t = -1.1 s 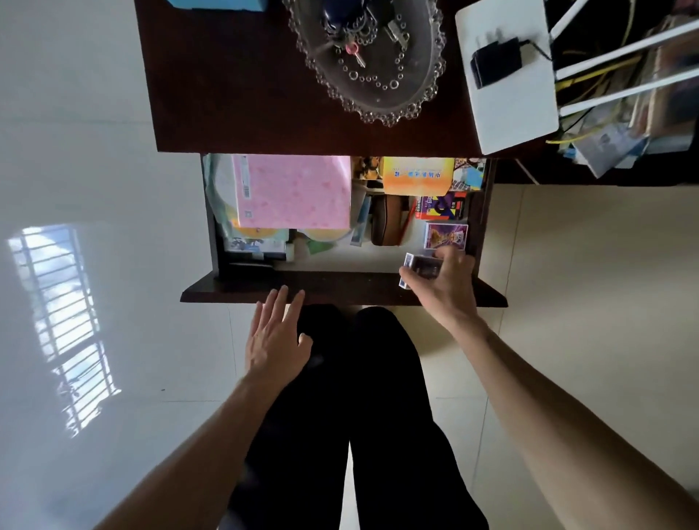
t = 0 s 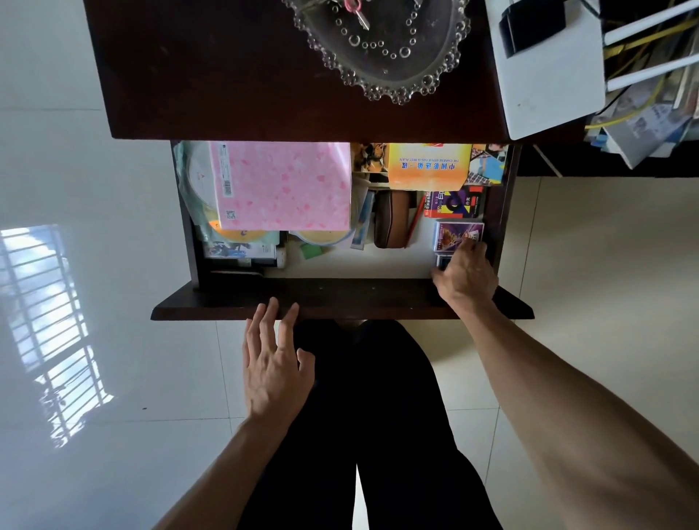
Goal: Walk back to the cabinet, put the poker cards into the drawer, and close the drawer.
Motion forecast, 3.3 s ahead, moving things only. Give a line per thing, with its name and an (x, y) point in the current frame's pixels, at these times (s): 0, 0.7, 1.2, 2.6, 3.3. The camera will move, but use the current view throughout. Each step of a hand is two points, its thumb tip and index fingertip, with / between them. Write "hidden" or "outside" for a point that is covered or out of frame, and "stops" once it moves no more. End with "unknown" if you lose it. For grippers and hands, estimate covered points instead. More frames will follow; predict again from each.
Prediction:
dark poker card box: (450, 263) (466, 271) stops
dark wooden drawer: (345, 260) (345, 260) (349, 263) (356, 256) (355, 195)
left hand: (300, 353)/(290, 311) (282, 323)/(287, 318) (249, 308)/(258, 323) (253, 309)/(258, 313) (244, 242)/(250, 246)
right hand: (434, 272)/(467, 246) (426, 288)/(427, 298) (451, 303)/(440, 334) (463, 295)/(440, 305) (467, 234)/(440, 247)

